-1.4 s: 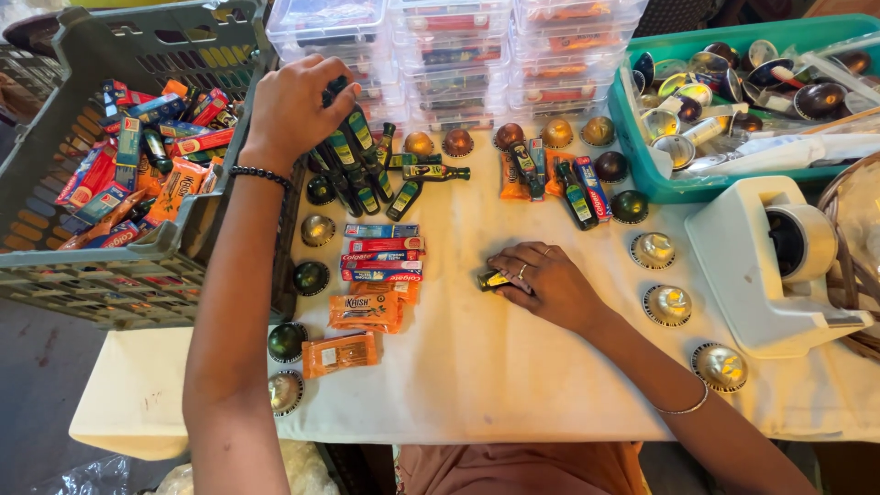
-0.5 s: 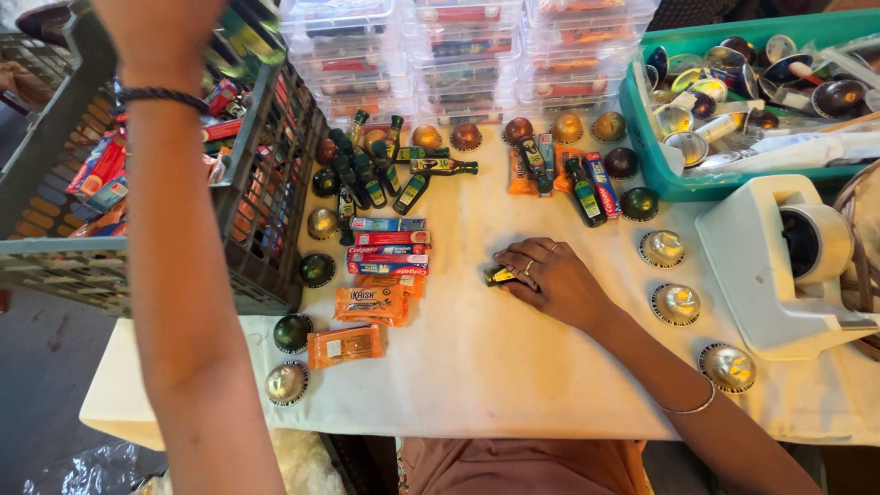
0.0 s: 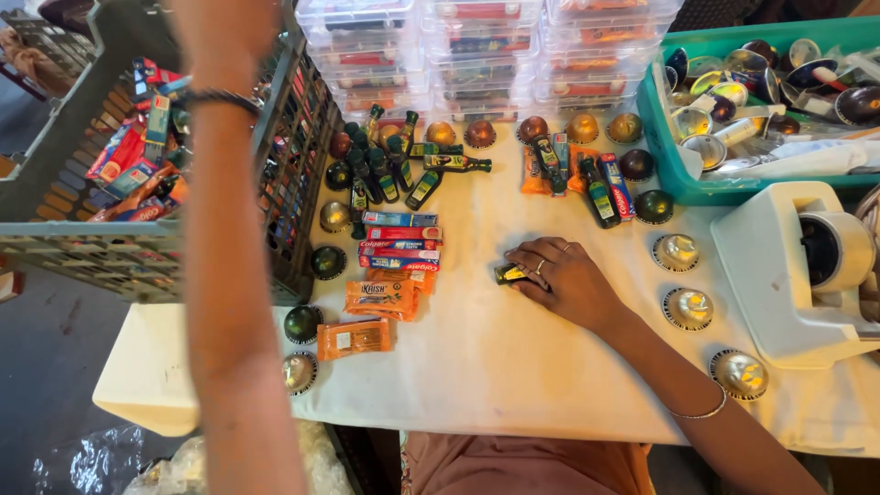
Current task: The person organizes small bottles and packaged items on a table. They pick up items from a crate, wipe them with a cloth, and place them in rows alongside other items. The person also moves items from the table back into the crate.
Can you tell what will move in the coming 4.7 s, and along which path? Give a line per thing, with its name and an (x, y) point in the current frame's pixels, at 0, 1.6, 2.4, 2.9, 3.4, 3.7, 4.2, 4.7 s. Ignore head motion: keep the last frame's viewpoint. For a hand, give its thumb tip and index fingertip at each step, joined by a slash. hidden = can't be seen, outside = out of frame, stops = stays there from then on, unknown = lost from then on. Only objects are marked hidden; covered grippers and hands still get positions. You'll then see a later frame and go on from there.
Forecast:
bunch of small green bottles: (396, 138) (396, 138) (394, 145) (403, 116) (398, 82) outside hidden hidden
bunch of three small green bottles: (440, 166) (440, 166) (440, 166) (440, 166) (440, 166) (440, 166) (456, 160) (465, 182)
left hand: outside/(283, 12) outside (383, 129)/(359, 84) (409, 122)/(392, 104) (403, 89)/(380, 62) outside (443, 193)/(433, 143) (446, 184)/(453, 151)

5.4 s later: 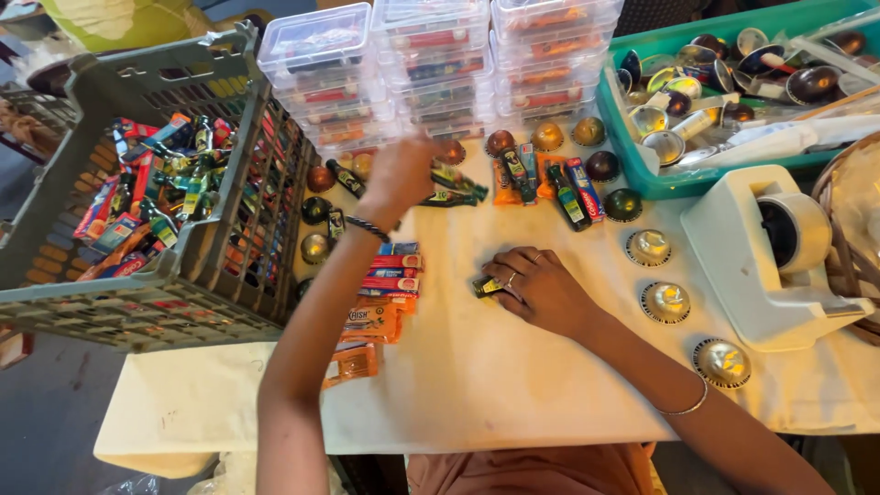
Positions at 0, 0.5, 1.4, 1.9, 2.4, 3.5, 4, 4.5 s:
bunch of three small green bottles: (451, 186) (473, 219) hidden hidden hidden hidden hidden hidden
small green bottle: (335, 226) (335, 226) (335, 226) (323, 165) (299, 42) hidden hidden hidden
small green bottle: (346, 179) (346, 179) (346, 179) (346, 179) (346, 179) (374, 189) (142, 38) hidden
bunch of small toothpaste boxes: (392, 271) (392, 271) (392, 271) (392, 271) (392, 271) (392, 271) (392, 271) (412, 264)
left hand: (431, 175)/(449, 161) (460, 217)/(467, 203) (274, 123)/(260, 98) (354, 205)/(350, 207) (294, 27)/(272, 28) (388, 217)/(383, 201) (231, 101)/(173, 29) (397, 309)/(428, 230)

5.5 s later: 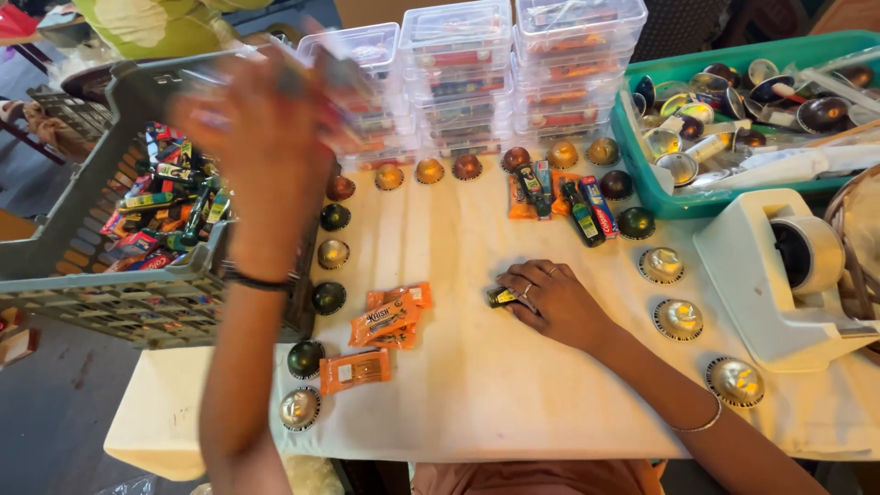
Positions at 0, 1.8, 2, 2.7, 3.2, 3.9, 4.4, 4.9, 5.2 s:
bunch of orange packets: (382, 331) (379, 166) (304, 145) (121, 92) (152, 112) (246, 140) stops
small green bottle with yellow label: (505, 296) (509, 290) (507, 292) (506, 294) (507, 294) (494, 309) (507, 282) stops
pink patterned cloth: hidden hidden hidden hidden hidden (503, 277) (533, 260) (537, 253) (513, 265)
left hand: (304, 139)/(309, 77) (368, 183)/(367, 126) (203, 48)/(170, 80) (158, 103)/(111, 97) (163, 116)/(108, 85) (431, 292)/(430, 271) (500, 294)/(496, 272) (510, 296)/(493, 288) (500, 288)/(490, 294)
right hand: (512, 310)/(502, 280) (512, 304)/(497, 276) (511, 307)/(498, 277) (513, 308)/(501, 279) (513, 306)/(501, 278) (527, 308)/(492, 294) (525, 280)/(522, 257) (550, 279)/(525, 256) (526, 297)/(499, 272)

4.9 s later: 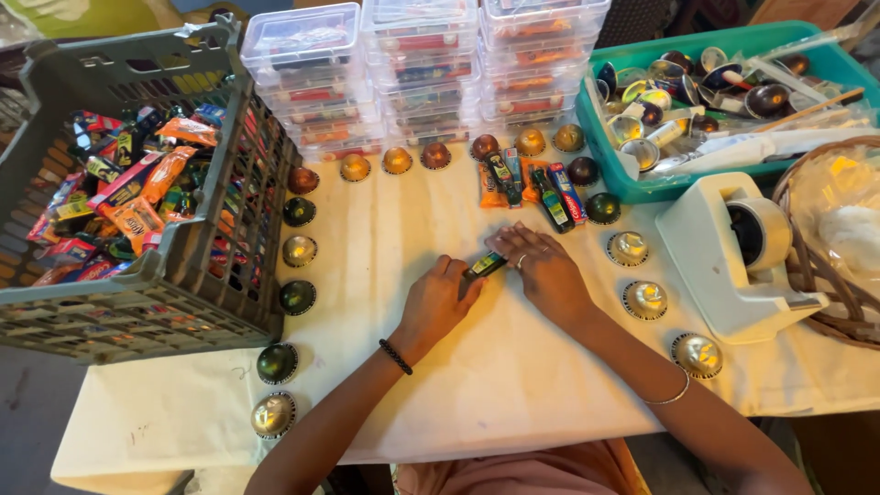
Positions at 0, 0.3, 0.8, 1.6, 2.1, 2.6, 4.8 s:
small green bottle with yellow label: (483, 265) (482, 268) (485, 281) (478, 297) stops
pink patterned cloth: (506, 239) (483, 253) (496, 257) (503, 281) stops
small green bottle: (500, 175) (500, 175) (500, 175) (502, 172) (441, 169) (384, 202) (455, 189)
small green bottle: (553, 203) (553, 203) (553, 203) (553, 199) (551, 181) (436, 177) (472, 189)
left hand: (482, 284)/(465, 277) (472, 277)/(461, 283) (478, 285)/(463, 292) (476, 204)/(501, 184) (454, 187)/(435, 169) (403, 212)/(378, 192) unknown
right hand: (520, 265)/(495, 243) (498, 285)/(470, 261) (509, 279)/(484, 261) (550, 227)/(563, 198) (544, 201)/(568, 199) (442, 182)/(438, 174) (488, 228)/(495, 231)

